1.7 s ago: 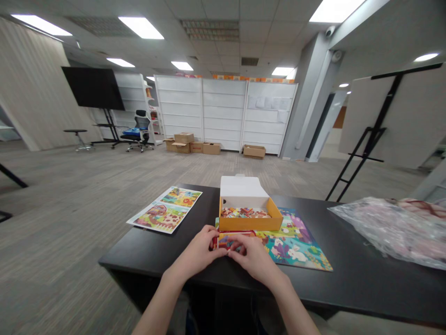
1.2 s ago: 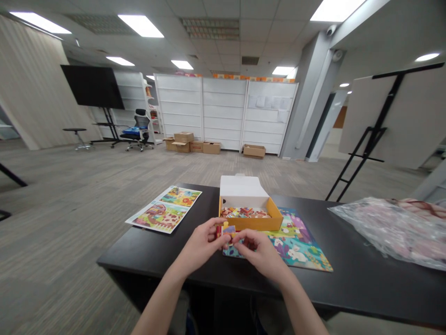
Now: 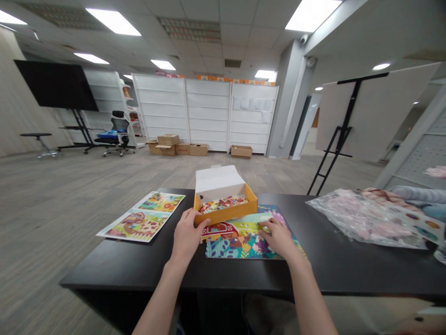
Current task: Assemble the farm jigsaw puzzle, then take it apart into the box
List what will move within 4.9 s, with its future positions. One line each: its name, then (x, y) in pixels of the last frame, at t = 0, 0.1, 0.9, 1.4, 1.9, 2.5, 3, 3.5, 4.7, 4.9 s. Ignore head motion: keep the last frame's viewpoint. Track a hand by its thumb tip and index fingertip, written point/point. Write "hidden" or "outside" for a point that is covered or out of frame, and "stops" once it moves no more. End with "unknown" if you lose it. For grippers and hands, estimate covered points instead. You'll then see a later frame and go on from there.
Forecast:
farm puzzle section with red barn: (233, 228) (234, 227) (234, 241) (236, 239) (238, 239) (238, 238) stops
lime green puzzle chunk: hidden hidden hidden (274, 229) (274, 229) (274, 229) (267, 222) hidden hidden hidden
pale green puzzle chunk: hidden hidden hidden hidden hidden hidden hidden hidden (275, 217) (263, 213)
left hand: (206, 219)/(201, 219) (204, 217)/(199, 217) (208, 217)/(205, 216) (211, 248)/(208, 236) (216, 256)/(218, 242) (216, 257)/(219, 241) (218, 256)/(221, 242) (222, 258)/(224, 242) (223, 253)/(224, 243) (224, 253)/(224, 243)
right hand: (261, 231)/(260, 225) (262, 232)/(259, 226) (266, 242)/(265, 233) (275, 235)/(276, 229) (277, 232)/(278, 228) (281, 230)/(277, 222) (272, 218)/(271, 218) (241, 212)/(243, 197) (276, 214)/(279, 212) (268, 211)/(269, 211)

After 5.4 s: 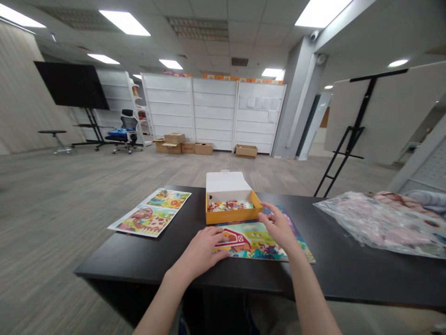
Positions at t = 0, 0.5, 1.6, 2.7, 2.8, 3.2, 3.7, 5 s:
yellow-green puzzle chunk: hidden (269, 236) (269, 235) (271, 237) (272, 236) (258, 216) hidden hidden
right hand: (260, 214)/(260, 206) (270, 226)/(270, 222) (274, 234)/(271, 225) (272, 234)/(269, 232) (272, 232)/(270, 229) (264, 217)/(262, 215) (269, 213)/(266, 212) (273, 223)/(273, 221)

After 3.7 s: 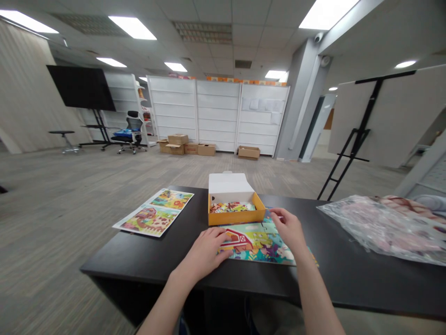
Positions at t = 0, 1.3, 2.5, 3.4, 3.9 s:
farm puzzle section with red barn: (238, 238) (238, 239) (238, 238) (229, 237) (229, 237)
left hand: (231, 252)/(233, 241) (230, 251)/(233, 241) (243, 252)/(243, 245) (260, 244)/(257, 245) (261, 244)/(258, 245)
right hand: (271, 215)/(268, 214) (276, 226)/(275, 224) (262, 247)/(266, 232) (267, 245)/(269, 241) (270, 245)/(267, 234)

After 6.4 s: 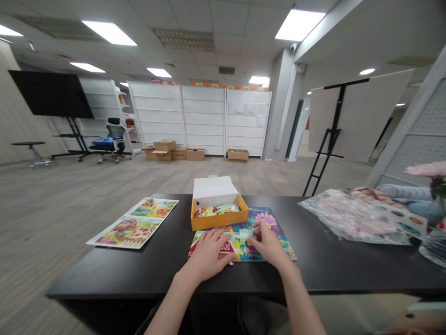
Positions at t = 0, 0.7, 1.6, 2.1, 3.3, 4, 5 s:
red and green puzzle pieces: hidden hidden hidden (239, 246) (240, 229) hidden hidden
left hand: (233, 255)/(233, 237) (239, 235)/(236, 224) (228, 219)/(225, 215) (233, 257)/(234, 242) (237, 231)/(234, 230) (224, 238)/(226, 231) (226, 253)/(227, 238)
right hand: (251, 237)/(254, 231) (254, 218)/(254, 229) (243, 240)/(245, 237) (247, 251)/(249, 249) (252, 226)/(254, 224) (246, 238)/(244, 239) (235, 235)/(242, 230)

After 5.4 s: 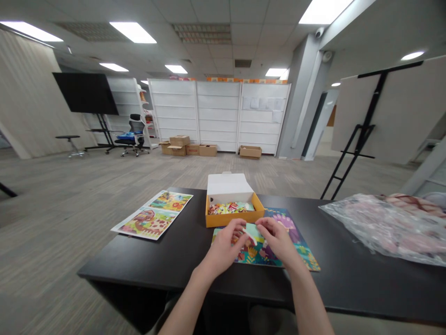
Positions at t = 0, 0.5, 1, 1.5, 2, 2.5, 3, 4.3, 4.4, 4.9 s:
barn roof puzzle pieces: hidden hidden hidden hidden (245, 234) (254, 231) (245, 221) hidden hidden hidden
red and white striped puzzle pieces: hidden hidden hidden hidden (247, 256) (247, 256) (247, 256) (249, 242) (251, 241) hidden
left hand: (247, 237)/(248, 227) (243, 222)/(240, 210) (226, 236)/(225, 231) (233, 248)/(232, 240) (235, 248)/(236, 239) (242, 245)/(243, 233) (244, 229)/(245, 221) (247, 244)/(247, 241) (250, 242)/(249, 244) (246, 236)/(247, 227)
right hand: (257, 225)/(256, 227) (265, 228)/(265, 225) (252, 238)/(251, 240) (237, 247)/(242, 236) (250, 230)/(252, 229) (261, 225)/(262, 226) (262, 227)/(261, 228) (254, 235)/(255, 236) stops

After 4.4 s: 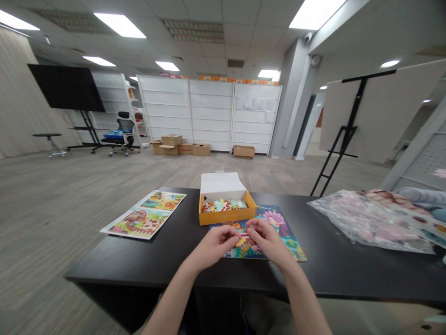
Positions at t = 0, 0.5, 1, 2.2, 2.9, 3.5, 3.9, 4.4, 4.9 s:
farm puzzle section with red barn: hidden hidden (229, 239) (233, 238) (234, 242) (235, 246) (235, 239) (227, 207) hidden
left hand: (241, 237)/(241, 239) (238, 232)/(239, 224) (228, 255)/(224, 241) (234, 253)/(233, 230) (234, 251)/(236, 241) (233, 252)/(239, 245) (235, 244)/(235, 233) (235, 215)/(232, 208) (215, 216)/(215, 207)
right hand: (248, 228)/(247, 227) (248, 231)/(247, 230) (240, 235)/(240, 234) (243, 230)/(246, 229) (238, 244)/(239, 243) (239, 246)/(240, 244) (237, 238)/(242, 234) (257, 218)/(258, 221) (258, 223)/(259, 226)

